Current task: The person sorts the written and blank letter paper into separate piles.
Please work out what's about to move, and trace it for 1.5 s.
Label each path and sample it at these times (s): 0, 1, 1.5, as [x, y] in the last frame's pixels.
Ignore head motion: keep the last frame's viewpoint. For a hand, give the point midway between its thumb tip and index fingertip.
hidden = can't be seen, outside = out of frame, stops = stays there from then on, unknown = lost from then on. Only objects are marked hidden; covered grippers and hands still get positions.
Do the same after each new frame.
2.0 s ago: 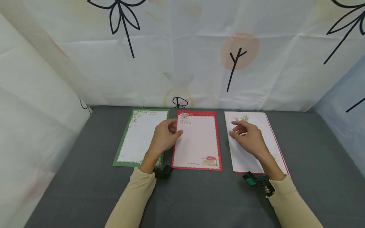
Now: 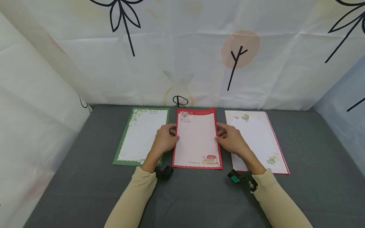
red-bordered letter paper: [197, 138] [167, 132] [148, 133]
left hand: [177, 131] [144, 124] [125, 126]
right hand: [216, 131] [188, 123] [169, 124]

